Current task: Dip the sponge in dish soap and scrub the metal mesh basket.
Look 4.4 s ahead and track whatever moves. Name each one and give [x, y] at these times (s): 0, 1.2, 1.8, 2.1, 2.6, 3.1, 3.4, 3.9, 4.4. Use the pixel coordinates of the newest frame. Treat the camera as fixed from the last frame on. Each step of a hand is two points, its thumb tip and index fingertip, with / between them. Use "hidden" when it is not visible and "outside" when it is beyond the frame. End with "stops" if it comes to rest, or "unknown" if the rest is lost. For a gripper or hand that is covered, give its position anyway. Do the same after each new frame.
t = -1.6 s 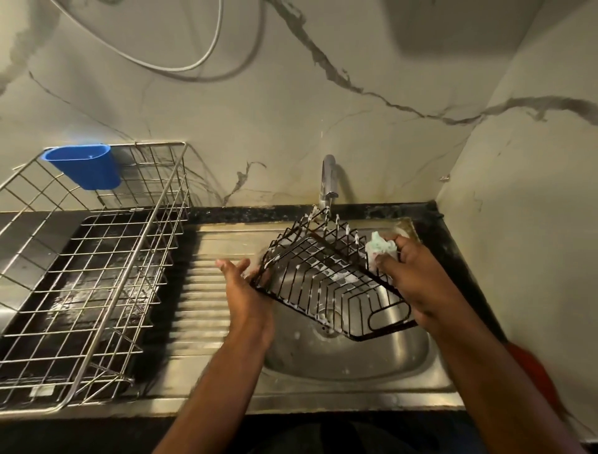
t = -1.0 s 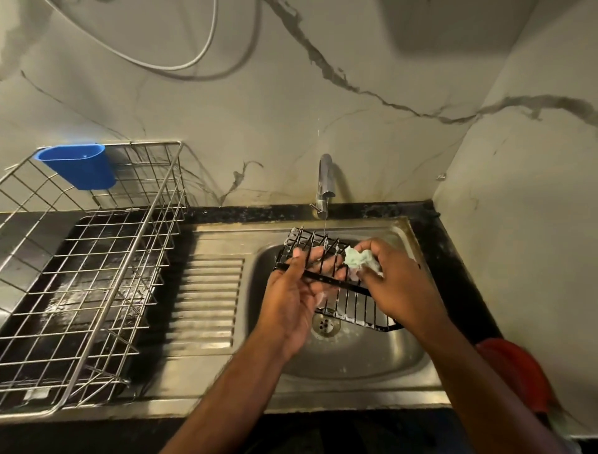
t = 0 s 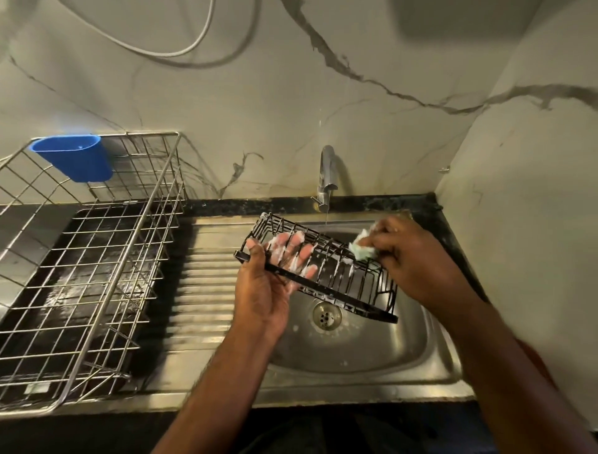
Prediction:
black wire mesh basket: [320, 268] [302, 270] [308, 265] [319, 261] [352, 298] [341, 291] [332, 274] [320, 263] [314, 262]
small pale green sponge: [363, 246] [377, 246] [402, 257] [406, 245] [374, 260] [344, 264] [369, 289] [359, 284] [379, 280]
left hand: [256, 239]/[289, 238] [233, 251]/[260, 245] [233, 253]/[257, 244] [238, 246]/[267, 232] [328, 265]/[337, 254] [314, 240]/[329, 240] [300, 227]/[310, 228] [281, 219]/[301, 218] [259, 228]/[277, 219]
right hand: [375, 256]/[355, 240] [398, 258]/[376, 244] [394, 265]/[391, 251] [400, 256]/[395, 238] [377, 265]/[374, 245] [361, 287]/[341, 265] [381, 296]/[356, 285] [374, 302]/[352, 290] [398, 298]/[373, 286]

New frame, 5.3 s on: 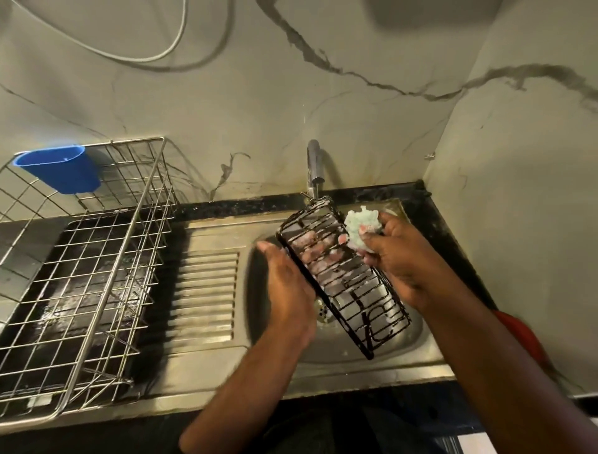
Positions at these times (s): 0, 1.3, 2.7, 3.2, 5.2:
black wire mesh basket: [342, 277] [308, 272] [302, 266] [308, 266] [325, 277]
small pale green sponge: [361, 227] [311, 271] [370, 254] [345, 253] [325, 250]
left hand: [269, 240]/[310, 235] [253, 229]/[269, 228] [226, 251]/[243, 253] [226, 231]/[247, 253] [253, 212]/[266, 232]
right hand: [360, 235]/[356, 217] [335, 297]/[310, 288] [393, 266]/[375, 248] [369, 262]/[346, 246] [345, 264]/[323, 247]

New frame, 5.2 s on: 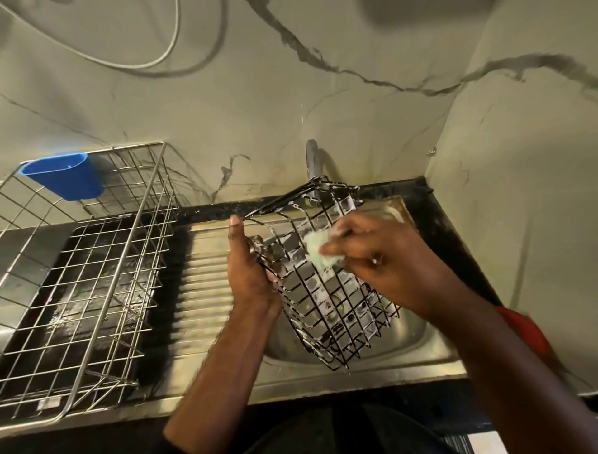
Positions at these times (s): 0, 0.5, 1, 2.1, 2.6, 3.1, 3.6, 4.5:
black wire mesh basket: [322, 276] [305, 262] [289, 249] [288, 251] [295, 254] [317, 259] [320, 273] [334, 286]
small pale green sponge: [320, 250] [366, 231] [350, 224] [363, 229] [348, 244] [358, 241] [350, 220] [347, 219]
right hand: [341, 263]/[318, 247] [378, 238]/[367, 226] [371, 231]/[351, 215] [367, 246]/[369, 231] [358, 257]/[351, 246] [367, 244]/[357, 232] [363, 225]/[355, 210] [362, 214]/[355, 199]

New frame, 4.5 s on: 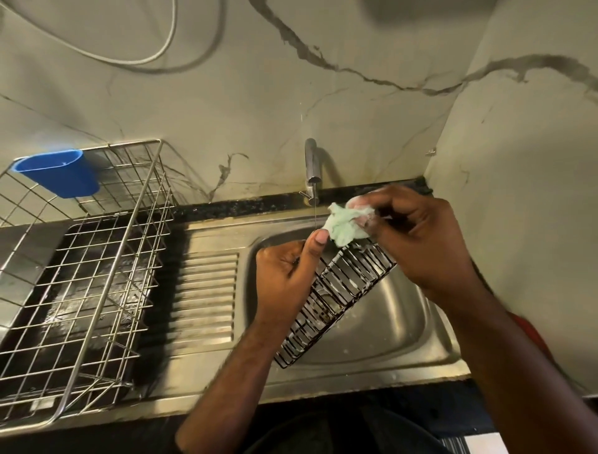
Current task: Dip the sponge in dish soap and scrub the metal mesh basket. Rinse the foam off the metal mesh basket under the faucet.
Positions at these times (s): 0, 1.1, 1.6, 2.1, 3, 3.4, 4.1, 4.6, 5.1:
black wire mesh basket: [332, 290] [327, 287] [319, 284] [338, 290] [403, 289] [343, 287] [296, 275] [293, 259] [306, 259]
small pale green sponge: [346, 224] [383, 215] [357, 250] [420, 288] [481, 320] [510, 335] [510, 335] hidden hidden
left hand: [322, 227]/[303, 274] [295, 216]/[294, 264] [241, 228]/[262, 248] [289, 224]/[298, 251] [364, 224]/[368, 241] [301, 222]/[314, 242] [272, 229]/[285, 252] [277, 225]/[290, 237] [298, 226]/[310, 251]
right hand: [361, 217]/[355, 202] [396, 222]/[387, 208] [369, 254]/[357, 244] [431, 290]/[425, 273] [500, 308]/[489, 298] [373, 262]/[364, 245] [321, 211]/[310, 210] [303, 195]/[307, 192] [311, 194]/[306, 198]

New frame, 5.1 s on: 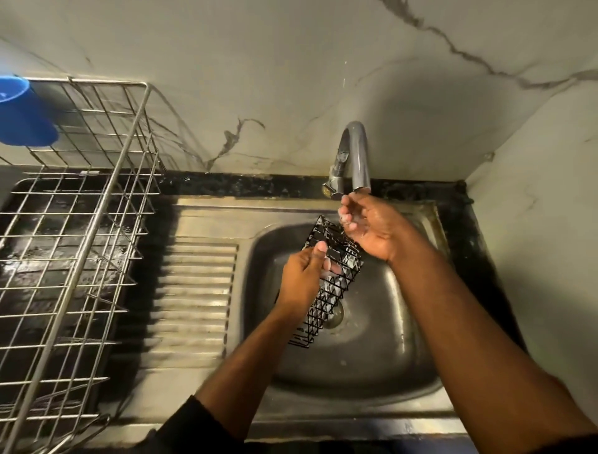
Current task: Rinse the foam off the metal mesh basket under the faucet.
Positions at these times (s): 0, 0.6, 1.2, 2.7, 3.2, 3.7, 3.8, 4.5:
black wire mesh basket: [327, 281] [327, 288] [350, 267] [346, 275] [328, 272] [325, 267] [326, 268] [320, 265]
left hand: [324, 239]/[332, 269] [331, 249]/[337, 262] [343, 228]/[347, 251] [324, 214]/[326, 237] [291, 223]/[304, 236] [284, 223]/[300, 234] [289, 226]/[303, 239] [298, 224]/[305, 242]
right hand: [345, 198]/[340, 204] [341, 193]/[329, 202] [358, 199]/[344, 205] [350, 198]/[340, 208] [339, 218]/[343, 187] [345, 186]/[334, 190] [347, 193]/[338, 190] [345, 199]/[340, 210]

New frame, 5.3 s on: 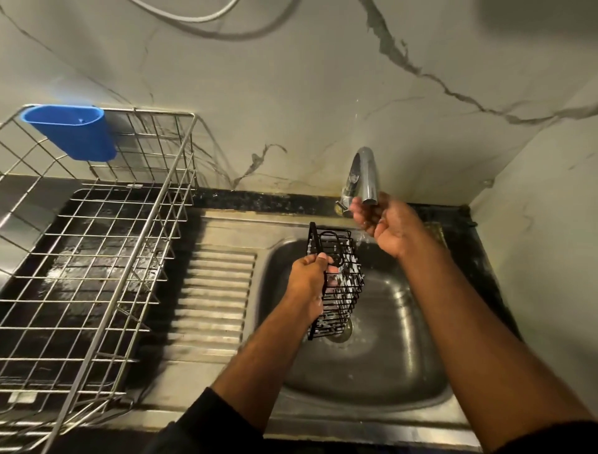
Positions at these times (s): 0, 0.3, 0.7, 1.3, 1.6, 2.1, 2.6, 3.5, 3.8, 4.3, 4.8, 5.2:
black wire mesh basket: [335, 281] [339, 268] [342, 262] [338, 272] [351, 264] [376, 265] [393, 274] [404, 260] [411, 263] [380, 260] [393, 266] [394, 269]
left hand: [323, 256]/[333, 262] [329, 257]/[339, 266] [329, 258]/[340, 265] [323, 257]/[335, 266] [335, 242]/[343, 260] [375, 217]/[365, 241] [356, 208]/[365, 211] [338, 188]/[357, 194] [347, 198]/[359, 199] [338, 220]/[343, 234] [354, 238]/[344, 245] [362, 253]/[346, 252]
right hand: [372, 198]/[359, 200] [356, 206]/[354, 201] [376, 214]/[368, 225] [351, 205]/[353, 203] [391, 217]/[383, 219] [408, 232]/[401, 259] [420, 253]/[416, 264] [434, 265]/[434, 270] [440, 266]/[438, 271] [412, 256]/[408, 260] [430, 267]/[428, 276] [434, 264]/[421, 267]

